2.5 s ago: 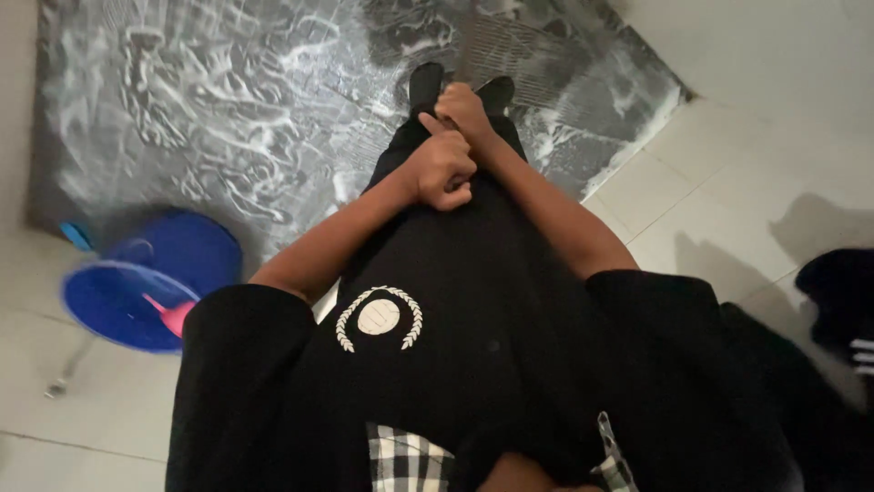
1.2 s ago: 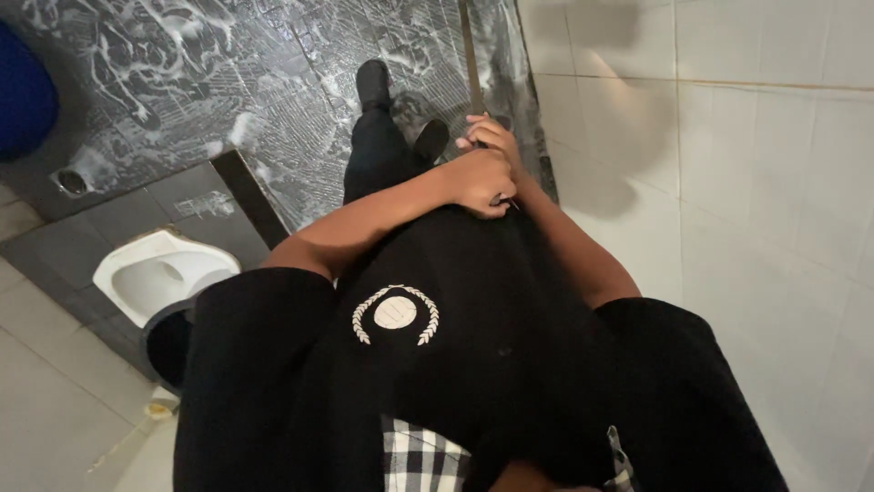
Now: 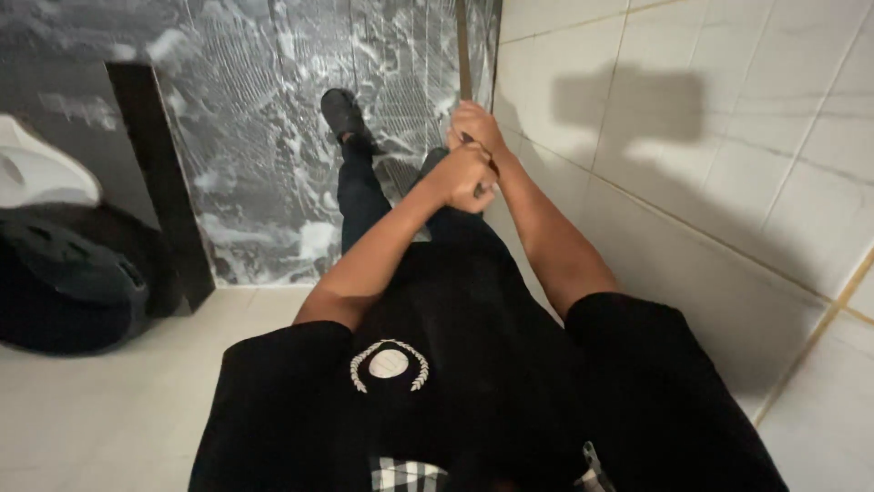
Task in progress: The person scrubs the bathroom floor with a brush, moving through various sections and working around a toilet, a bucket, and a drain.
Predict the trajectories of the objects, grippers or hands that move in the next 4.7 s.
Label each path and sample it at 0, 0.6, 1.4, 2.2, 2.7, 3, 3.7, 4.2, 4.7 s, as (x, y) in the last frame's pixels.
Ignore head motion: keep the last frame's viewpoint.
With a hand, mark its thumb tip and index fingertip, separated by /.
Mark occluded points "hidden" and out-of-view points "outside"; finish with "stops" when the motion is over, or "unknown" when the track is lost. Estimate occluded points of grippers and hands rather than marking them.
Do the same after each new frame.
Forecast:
long-handled green floor brush: (464, 68) (419, 199) (377, 238) (365, 96) (327, 83) (298, 54) (258, 91) (230, 142) (269, 186)
left hand: (487, 195)/(477, 191) (487, 321)/(479, 316) (460, 344)/(454, 335) (446, 220)/(442, 221) (411, 186)/(403, 195) (383, 142)/(374, 151) (339, 179)/(331, 180) (297, 235)/(287, 234) (326, 306)/(321, 307)
right hand: (451, 129)/(461, 133) (430, 262)/(451, 267) (409, 287)/(424, 289) (396, 171)/(413, 169) (374, 164)/(379, 158) (348, 126)/(353, 120) (307, 147)/(314, 142) (287, 193)/(295, 189) (316, 245)/(325, 244)

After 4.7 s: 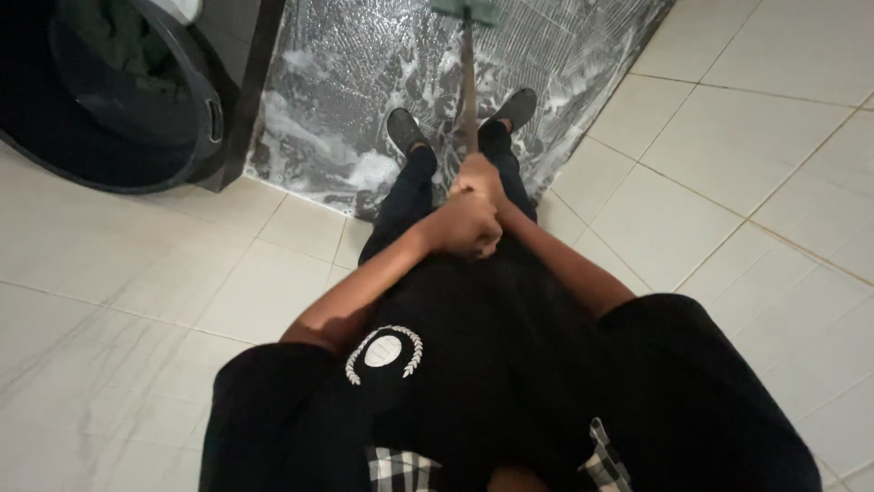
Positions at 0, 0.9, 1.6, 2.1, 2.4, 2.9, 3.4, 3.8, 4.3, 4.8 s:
long-handled green floor brush: (470, 102) outside outside outside outside outside outside outside outside outside
left hand: (488, 241)/(482, 239) (592, 105)/(587, 94) (632, 47)/(619, 28) outside outside outside outside outside outside outside
right hand: (456, 179)/(468, 182) (544, 55)/(556, 49) (568, 13)/(566, 4) outside outside outside outside outside outside outside

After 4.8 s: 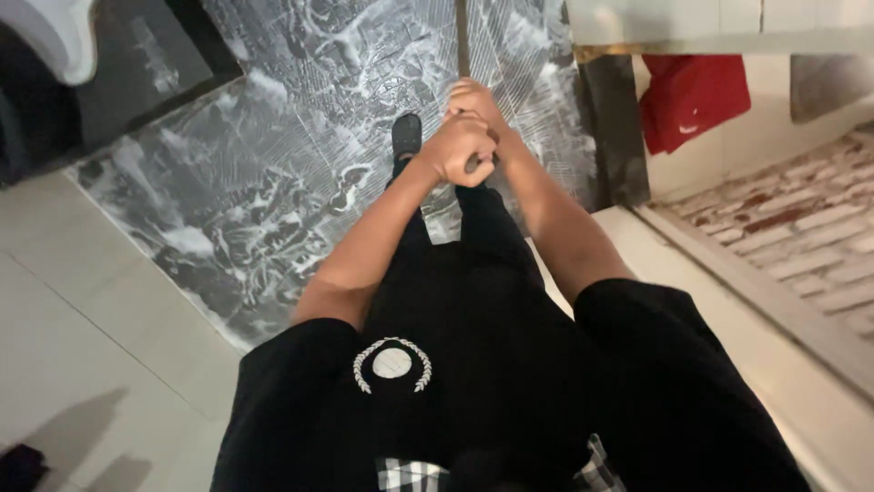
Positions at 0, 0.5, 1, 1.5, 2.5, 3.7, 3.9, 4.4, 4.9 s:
long-handled green floor brush: (463, 49) (452, 65) outside outside outside outside outside outside outside
left hand: (489, 169)/(481, 166) (519, 198)/(508, 191) (488, 108)/(478, 102) (469, 8)/(455, 0) outside outside (392, 124)/(380, 114) (401, 21)/(393, 11) (358, 35)/(349, 29)
right hand: (461, 112)/(469, 110) (471, 164)/(477, 157) (445, 73)/(453, 64) outside outside outside (358, 97)/(374, 89) (360, 1)/(377, 1) (323, 6)/outside

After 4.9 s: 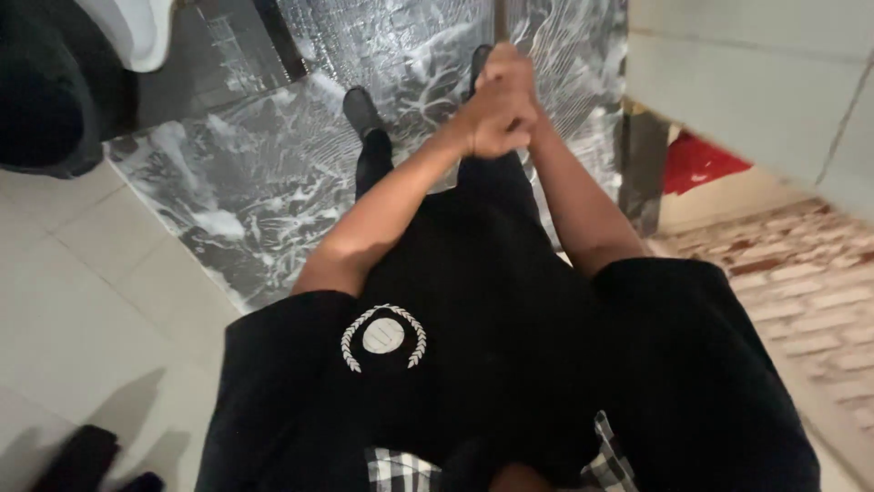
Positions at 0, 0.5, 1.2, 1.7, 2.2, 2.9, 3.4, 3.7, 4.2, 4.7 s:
long-handled green floor brush: (500, 25) (401, 116) (391, 143) (345, 187) (310, 164) (251, 104) (264, 88) (267, 115) (249, 21) (262, 58)
left hand: (521, 148)/(513, 139) (385, 255)/(374, 243) (380, 263)/(372, 254) (347, 325)/(339, 316) (305, 287)/(297, 278) (282, 230)/(274, 225) (303, 204)/(294, 196) (318, 265)/(306, 255) (338, 146)/(324, 141) (344, 165)/(331, 162)
right hand: (475, 96)/(496, 92) (377, 198)/(385, 194) (376, 196)/(381, 193) (337, 257)/(344, 251) (306, 211)/(317, 207) (273, 165)/(286, 165) (267, 124)/(279, 139) (285, 189)/(295, 194) (284, 88)/(300, 93) (289, 106)/(306, 111)

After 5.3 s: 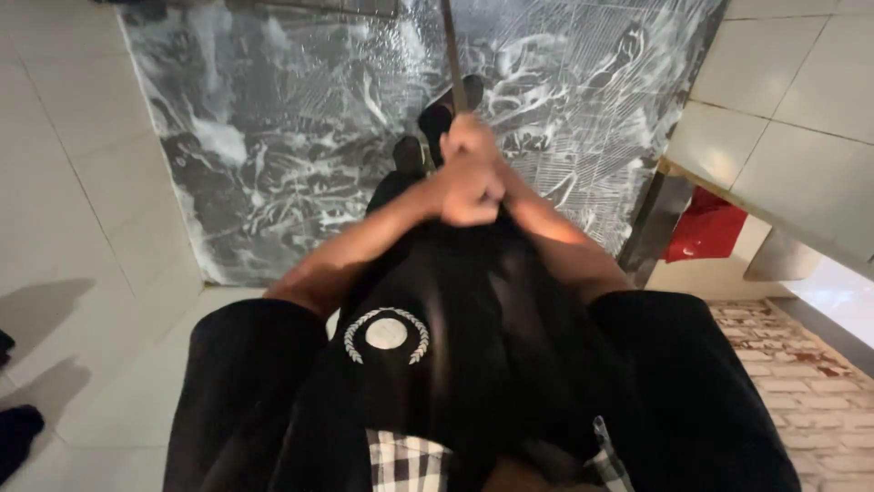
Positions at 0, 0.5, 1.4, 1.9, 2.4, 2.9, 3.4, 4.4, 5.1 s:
long-handled green floor brush: (453, 66) (426, 187) (445, 218) (418, 244) (378, 242) (341, 244) (284, 270) (211, 235) (135, 207)
left hand: (490, 214)/(477, 205) (465, 315)/(453, 303) (499, 324)/(488, 317) (481, 346)/(470, 339) (446, 338)/(436, 332) (408, 318)/(393, 312) (364, 334)/(356, 331) (303, 297)/(293, 300) (210, 281)/(197, 283)
right hand: (445, 141)/(463, 148) (426, 232)/(444, 240) (447, 260)/(459, 263) (430, 283)/(445, 284) (401, 282)/(413, 282) (358, 268)/(370, 270) (325, 284)/(335, 285) (285, 262)/(283, 254) (184, 231)/(186, 232)

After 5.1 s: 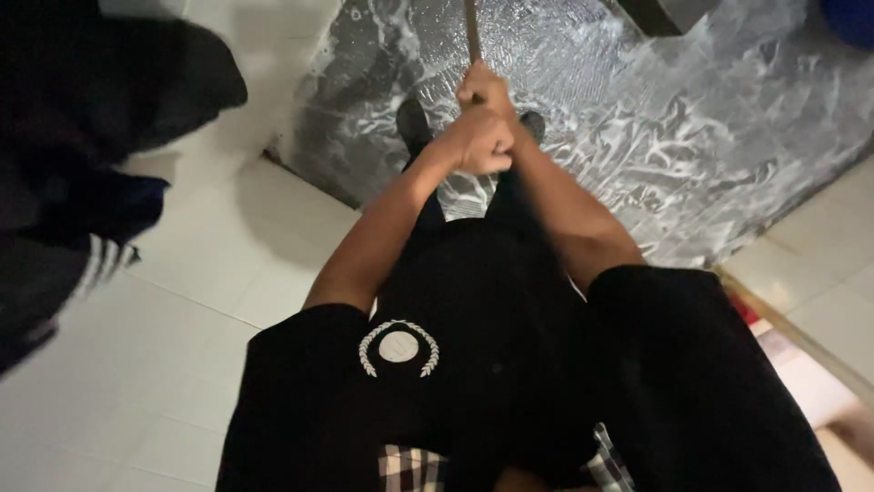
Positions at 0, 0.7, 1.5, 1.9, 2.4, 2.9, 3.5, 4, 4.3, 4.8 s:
long-handled green floor brush: (472, 36) (435, 14) (515, 161) (593, 232) (609, 246) (612, 239) (609, 238) (609, 235) (611, 230) (615, 223)
left hand: (501, 163)/(484, 156) (433, 107)/(417, 102) (491, 283)/(482, 274) (518, 282)/(518, 273) (533, 273)/(532, 267) (542, 263)/(538, 259) (539, 265)/(535, 259) (539, 262)/(534, 256) (540, 259)/(536, 253) (546, 254)/(541, 245)
right hand: (461, 91)/(469, 94) (416, 34)/(428, 47) (465, 214)/(473, 213) (531, 237)/(534, 233) (544, 247)/(555, 242) (546, 248)/(562, 238) (544, 243)/(559, 235) (546, 241)/(560, 233) (547, 237)/(560, 229) (547, 224)/(562, 219)

